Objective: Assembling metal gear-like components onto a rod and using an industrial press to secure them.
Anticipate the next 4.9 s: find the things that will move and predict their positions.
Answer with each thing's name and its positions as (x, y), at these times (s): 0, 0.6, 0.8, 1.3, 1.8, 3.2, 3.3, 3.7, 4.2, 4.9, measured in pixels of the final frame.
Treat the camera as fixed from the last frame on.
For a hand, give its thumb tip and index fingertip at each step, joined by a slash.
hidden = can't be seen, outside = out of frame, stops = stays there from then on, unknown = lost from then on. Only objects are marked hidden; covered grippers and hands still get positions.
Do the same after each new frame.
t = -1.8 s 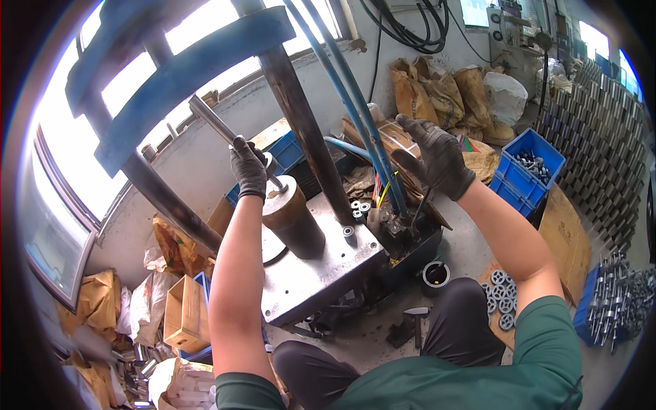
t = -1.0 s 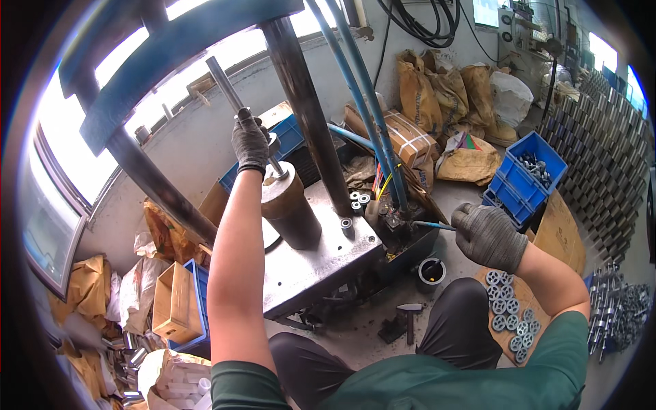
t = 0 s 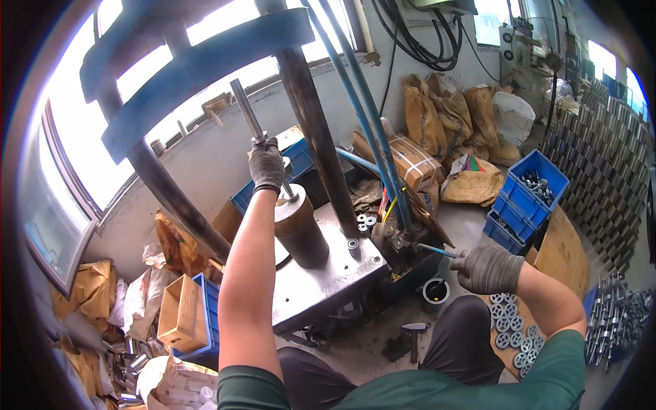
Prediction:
blue press lever with ball knob: (447, 253) (453, 267) (458, 275) (457, 270) (453, 263) (453, 264) (455, 268) (453, 266) (431, 220) (456, 272)
right hand: (461, 278)/(463, 271) (470, 298)/(467, 291) (478, 318)/(478, 312) (479, 312)/(478, 305) (473, 297)/(471, 290) (473, 296)/(471, 289) (474, 304)/(471, 298) (473, 299)/(470, 291) (425, 164)/(426, 156) (475, 316)/(477, 310)

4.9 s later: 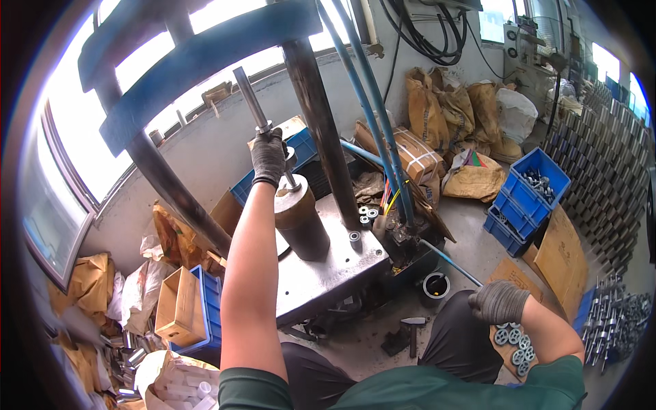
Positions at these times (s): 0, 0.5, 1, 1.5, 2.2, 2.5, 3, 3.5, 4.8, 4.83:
blue press lever with ball knob: (459, 268) (458, 263) (454, 258) (455, 261) (456, 262) (446, 227) (436, 209) (441, 230) (456, 250) (456, 250)
steel shaft with fitted gear: (281, 160) (280, 159) (280, 157) (281, 158) (281, 158) (281, 158) (286, 164) (344, 292) (472, 317) (483, 324)
steel sleeve tube: (250, 97) (249, 94) (248, 94) (249, 94) (250, 94) (251, 94) (243, 106) (300, 266) stops
left hand: (278, 128)/(279, 131) (279, 128)/(280, 132) (281, 128)/(280, 133) (279, 129)/(280, 131) (280, 130)/(280, 130) (280, 130)/(281, 134) (279, 136)/(283, 143) (319, 273)/(332, 275) (358, 300)/(367, 304) (361, 303)/(369, 307)
right hand: (478, 312)/(479, 306) (477, 303)/(472, 296) (476, 293)/(470, 284) (477, 300)/(472, 292) (479, 306)/(474, 297) (457, 189)/(457, 182) (433, 145)/(434, 143) (455, 188)/(459, 188) (488, 331)/(478, 315) (497, 335)/(489, 318)

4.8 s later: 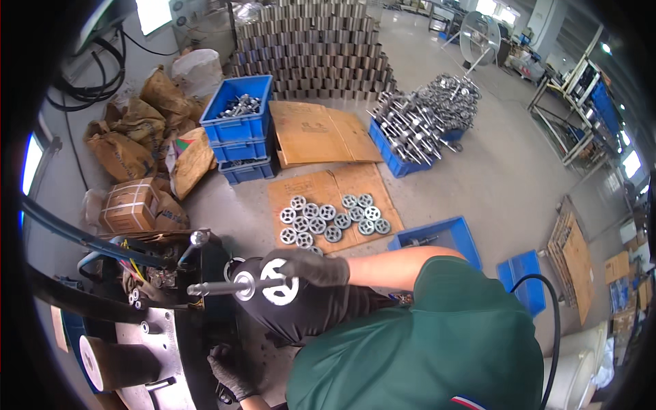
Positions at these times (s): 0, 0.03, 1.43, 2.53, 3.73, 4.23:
steel shaft with fitted gear: (256, 284) (275, 272) (415, 258) hidden hidden hidden
left hand: (213, 353)/(220, 347) (217, 352)/(224, 347) (257, 357)/(256, 356) (410, 406)/(414, 403) outside outside
right hand: (279, 279)/(263, 272) (294, 268)/(277, 260) (415, 256)/(419, 254) (235, 254)/(237, 252) (165, 325)/(155, 324) (154, 329)/(148, 324)

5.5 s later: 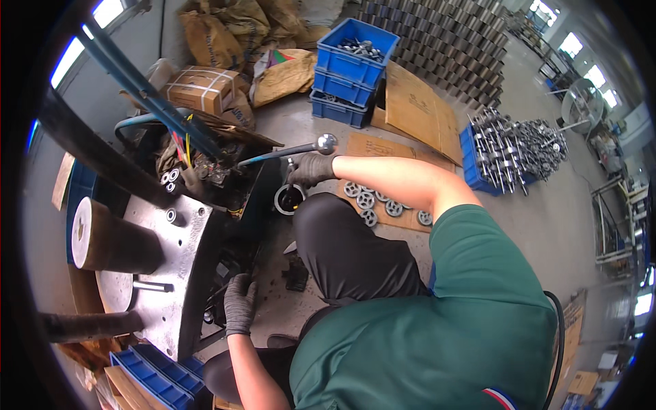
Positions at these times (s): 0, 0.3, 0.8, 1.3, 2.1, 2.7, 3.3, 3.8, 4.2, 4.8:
blue press lever with ball knob: (282, 154) (282, 154) (282, 154) (282, 154) (282, 154) (282, 154) (282, 154) (282, 154) (282, 154) (268, 156)
steel shaft: (291, 179) (386, 188) (385, 222) (369, 231) (360, 224) (363, 201) (371, 207) (313, 221) (214, 288) (210, 285)
spoked metal gear: hidden (363, 234) (363, 234) (366, 233) (361, 236) (378, 230) (358, 235) (315, 246) (271, 287) (260, 279)
small ball bearing: hidden hidden hidden hidden hidden hidden hidden (305, 221) (191, 294) (185, 291)
left hand: (254, 285)/(248, 278) (265, 297)/(259, 290) (264, 309)/(258, 304) (263, 313)/(257, 309) (266, 318)/(260, 315) (270, 312)/(263, 310) (271, 305)/(263, 301) (266, 285)/(253, 267) (250, 285)/(249, 279) (232, 275)/(237, 274)
right hand: (294, 184)/(296, 183) (382, 180)/(382, 183) (392, 210)/(389, 215) (363, 232)/(363, 226) (356, 230)/(360, 217) (371, 225)/(372, 223) (377, 221)/(375, 217) (299, 250)/(292, 238) (259, 263)/(250, 254) (312, 156)/(299, 140)

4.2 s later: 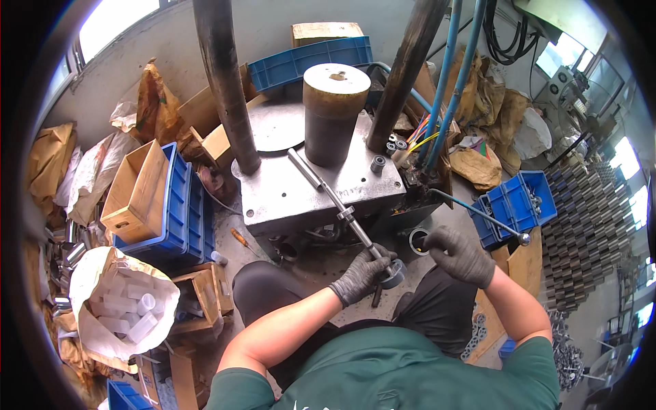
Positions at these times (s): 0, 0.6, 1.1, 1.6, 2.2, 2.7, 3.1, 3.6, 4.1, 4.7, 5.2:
blue press lever with ball knob: (478, 212) (475, 210) (470, 208) (471, 207) (469, 205) (471, 210) (464, 227) (465, 228) (467, 228) (467, 226) (478, 177)
steel sleeve tube: (304, 168) (304, 170) (300, 166) (260, 116) outside outside outside outside outside outside outside
steel shaft: (358, 230) (353, 224) (338, 214) (324, 180) (319, 28) (325, 32) (331, 31) (329, 34) (331, 32) (327, 39) (328, 40)
spoked metal gear: (392, 274) (386, 261) (368, 252) (349, 214) (327, 74) stops
small ball bearing: (345, 213) (337, 206) (326, 196) (311, 157) (316, 5) (326, 4) (332, 7) (330, 10) (332, 9) (328, 17) (328, 19)
left hand: (389, 257)/(387, 254) (379, 239)/(379, 242) (361, 227)/(369, 238) (351, 194)/(345, 193) (334, 49)/(330, 53) (340, 53)/(333, 59) (342, 49)/(338, 50) (340, 56)/(333, 57) (340, 47)/(335, 53) (336, 52)/(332, 58) (331, 41)/(334, 47)
right hand: (431, 254)/(429, 243) (508, 237)/(505, 223) (499, 233)/(494, 225) (491, 230)/(493, 214) (487, 232)/(488, 221) (488, 243)/(487, 236) (478, 276)/(478, 272) (480, 271)/(482, 270) (476, 271)/(485, 272) (483, 270)/(486, 267) (513, 139)/(516, 132)

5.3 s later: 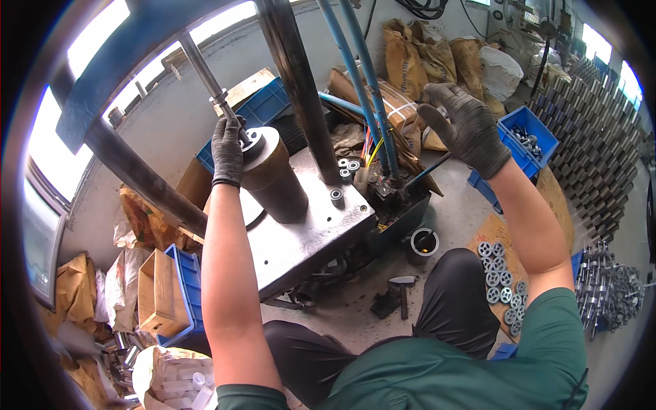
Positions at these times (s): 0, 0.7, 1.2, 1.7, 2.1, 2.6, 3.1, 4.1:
blue press lever with ball knob: (429, 169) (447, 217) (447, 222) (427, 167) (446, 222) (443, 214) (445, 221) (445, 215)
steel sleeve tube: (201, 65) (202, 66) (204, 69) (206, 70) (205, 70) (205, 72) (209, 76) (212, 82)
small ball bearing: (218, 97) (221, 100) (221, 101) (224, 103) (223, 103) (223, 105) (228, 110) (230, 115)
left hand: (232, 116)/(240, 118) (233, 118)/(240, 120) (233, 118)/(242, 122) (234, 118)/(243, 122) (233, 120)/(242, 122) (234, 121)/(242, 122) (236, 126)/(238, 117) (237, 128)/(240, 121)
right hand: (432, 112)/(438, 99) (477, 261)/(473, 254) (478, 272)/(477, 268) (424, 97)/(434, 79) (474, 269)/(472, 262) (476, 257)/(469, 246) (475, 268)/(472, 262) (479, 255)/(470, 246)

